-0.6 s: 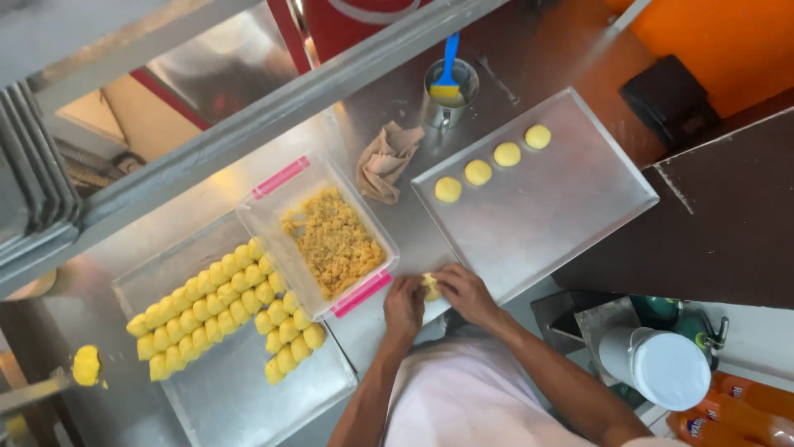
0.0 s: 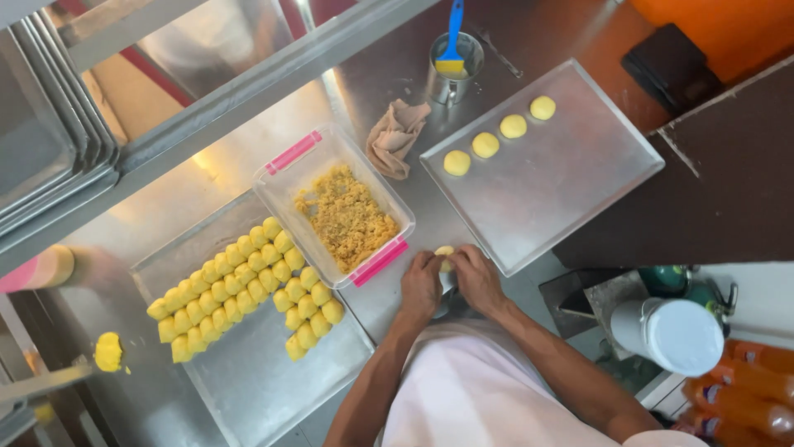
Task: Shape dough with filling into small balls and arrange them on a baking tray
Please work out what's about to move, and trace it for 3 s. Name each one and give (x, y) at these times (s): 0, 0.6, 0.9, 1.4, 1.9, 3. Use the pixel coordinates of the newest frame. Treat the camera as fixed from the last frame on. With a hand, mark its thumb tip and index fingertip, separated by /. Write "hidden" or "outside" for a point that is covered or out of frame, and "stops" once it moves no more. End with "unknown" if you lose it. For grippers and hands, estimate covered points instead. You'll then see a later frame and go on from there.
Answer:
yellow filled dough ball: (445, 258) (434, 272) (440, 266) (446, 262) (437, 271) (592, 77)
left hand: (438, 272)/(445, 262) (385, 328)/(393, 315) (417, 290)/(418, 283) (442, 268)/(442, 265) (439, 326)/(446, 313) (493, 244)/(499, 232)
right hand: (454, 265)/(450, 264) (419, 233)/(421, 220) (462, 244)/(464, 234) (484, 269)/(490, 257) (426, 230)/(431, 212) (586, 108)/(592, 79)

